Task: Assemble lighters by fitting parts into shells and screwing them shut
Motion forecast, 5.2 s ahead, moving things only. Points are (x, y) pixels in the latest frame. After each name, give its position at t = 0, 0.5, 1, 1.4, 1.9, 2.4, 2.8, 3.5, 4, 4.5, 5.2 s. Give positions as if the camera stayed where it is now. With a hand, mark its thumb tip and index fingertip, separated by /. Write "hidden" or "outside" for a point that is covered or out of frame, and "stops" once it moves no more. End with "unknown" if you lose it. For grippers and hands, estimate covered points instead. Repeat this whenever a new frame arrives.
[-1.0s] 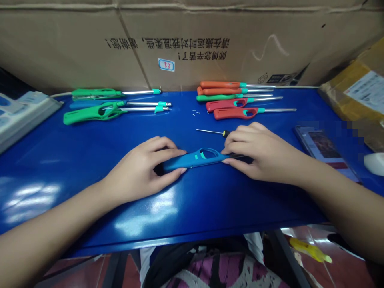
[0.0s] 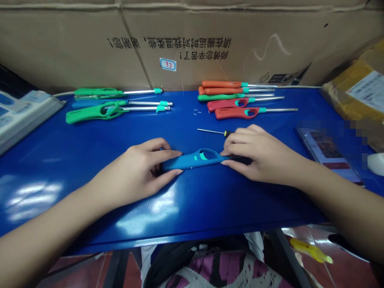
blue utility lighter: (197, 159) (199, 158) (200, 158) (200, 158) (201, 162) (202, 166) (201, 166) (202, 156) (203, 159) (206, 165) (205, 154)
left hand: (181, 171)/(185, 157) (183, 171)/(187, 157) (184, 171)/(190, 154) (182, 170)/(185, 154) (184, 174)/(187, 162) (181, 177)/(186, 168) (185, 182)/(192, 170) (183, 144)/(193, 139) (189, 173)/(196, 155) (195, 182)/(204, 164) (187, 165)/(194, 150)
right hand: (224, 162)/(226, 161) (224, 162)/(230, 162) (227, 159)/(227, 158) (224, 163)/(228, 159) (223, 165)/(226, 162) (222, 171)/(224, 161) (219, 169)/(222, 164) (216, 173)/(207, 149) (220, 164)/(208, 150) (216, 170)/(207, 159) (226, 155)/(223, 156)

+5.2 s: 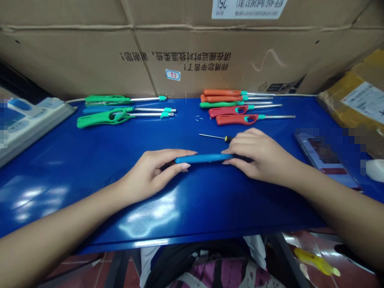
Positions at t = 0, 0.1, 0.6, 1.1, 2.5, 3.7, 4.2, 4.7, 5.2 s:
blue utility lighter: (207, 158) (206, 157) (202, 150) (206, 155) (202, 159) (206, 160) (208, 163) (212, 164) (220, 168)
black and yellow screwdriver: (227, 139) (227, 139) (227, 139) (227, 139) (229, 139) (234, 133) (232, 132) (244, 128) (241, 106)
tiny silver screw: hidden hidden hidden hidden hidden (210, 119) (211, 118) (209, 124) (196, 151)
left hand: (190, 168)/(196, 154) (190, 167)/(195, 153) (183, 155)/(187, 145) (190, 164)/(195, 147) (186, 167)/(194, 158) (184, 171)/(192, 159) (187, 175)/(195, 161) (190, 178)/(197, 163) (202, 181)/(205, 160)
right hand: (226, 160)/(224, 160) (225, 160)/(223, 158) (224, 159)/(225, 155) (221, 165)/(216, 155) (234, 141)/(228, 134) (236, 136)/(233, 132) (234, 137)/(231, 132) (242, 129)/(241, 128) (254, 38)/(251, 83)

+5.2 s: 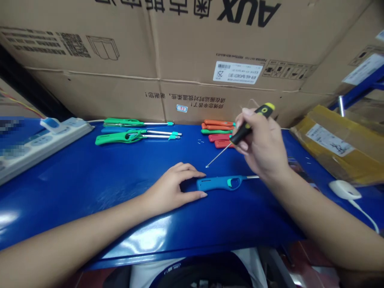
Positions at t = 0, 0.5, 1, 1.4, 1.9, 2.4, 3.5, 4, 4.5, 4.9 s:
black and yellow screwdriver: (236, 138) (221, 155) (220, 158) (221, 159) (219, 161) (220, 162) (221, 157) stops
tiny silver screw: (207, 166) (193, 178) (194, 181) (194, 181) (194, 183) (194, 183) (199, 183) stops
left hand: (206, 195)/(208, 177) (199, 185)/(200, 176) (197, 185)/(198, 185) (195, 185)/(198, 186) (195, 186)/(198, 187) (196, 187)/(197, 187) (201, 197)/(205, 179) stops
right hand: (242, 109)/(242, 126) (227, 133)/(224, 147) (223, 138)/(222, 149) (225, 139)/(223, 152) (223, 142)/(222, 153) (227, 146)/(222, 153) (215, 147)/(218, 146) (218, 146)/(221, 146) stops

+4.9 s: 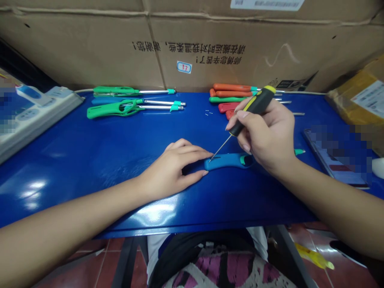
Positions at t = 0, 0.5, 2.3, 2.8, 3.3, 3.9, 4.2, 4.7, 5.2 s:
black and yellow screwdriver: (238, 127) (239, 130) (235, 126) (233, 132) (227, 129) (223, 126) (228, 126) (233, 137) (233, 140)
left hand: (207, 173)/(216, 157) (208, 172)/(215, 158) (209, 175)/(216, 161) (212, 176)/(218, 160) (217, 171)/(221, 159) stops
right hand: (235, 110)/(239, 112) (231, 116)/(237, 118) (227, 136)/(230, 80) (240, 129)/(222, 110) (219, 118)/(215, 114) (217, 126)/(204, 120) (215, 147)/(205, 119) (230, 139)/(222, 132) (238, 150)/(223, 143)

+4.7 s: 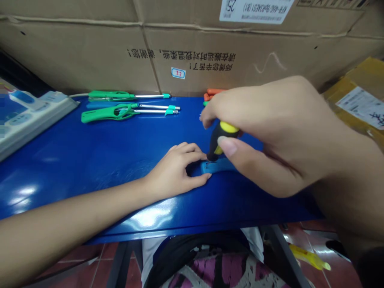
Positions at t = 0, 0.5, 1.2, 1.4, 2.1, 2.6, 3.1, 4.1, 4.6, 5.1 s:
blue utility lighter: (224, 166) (224, 165) (204, 165) (226, 165) (215, 169) (212, 168) (221, 167) (225, 165) stops
black and yellow screwdriver: (218, 142) (217, 144) (215, 152) (215, 150) (217, 143) (217, 142) (225, 140) (217, 138) (222, 137) (222, 137)
right hand: (213, 144)/(210, 137) (220, 154)/(210, 147) (210, 158)/(206, 151) unknown

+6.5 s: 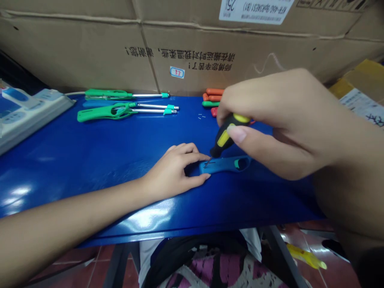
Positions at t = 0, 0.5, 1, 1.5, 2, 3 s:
blue utility lighter: (225, 165) (223, 165) (225, 165) (214, 167) (223, 166) (213, 167)
black and yellow screwdriver: (223, 139) (217, 146) (220, 145) (216, 148) (218, 137) (217, 142)
right hand: (223, 129)/(230, 136) (215, 150)/(215, 152) (224, 144)/(218, 149) (216, 153)/(212, 153) (213, 144)/(211, 141) (208, 154)/(203, 146)

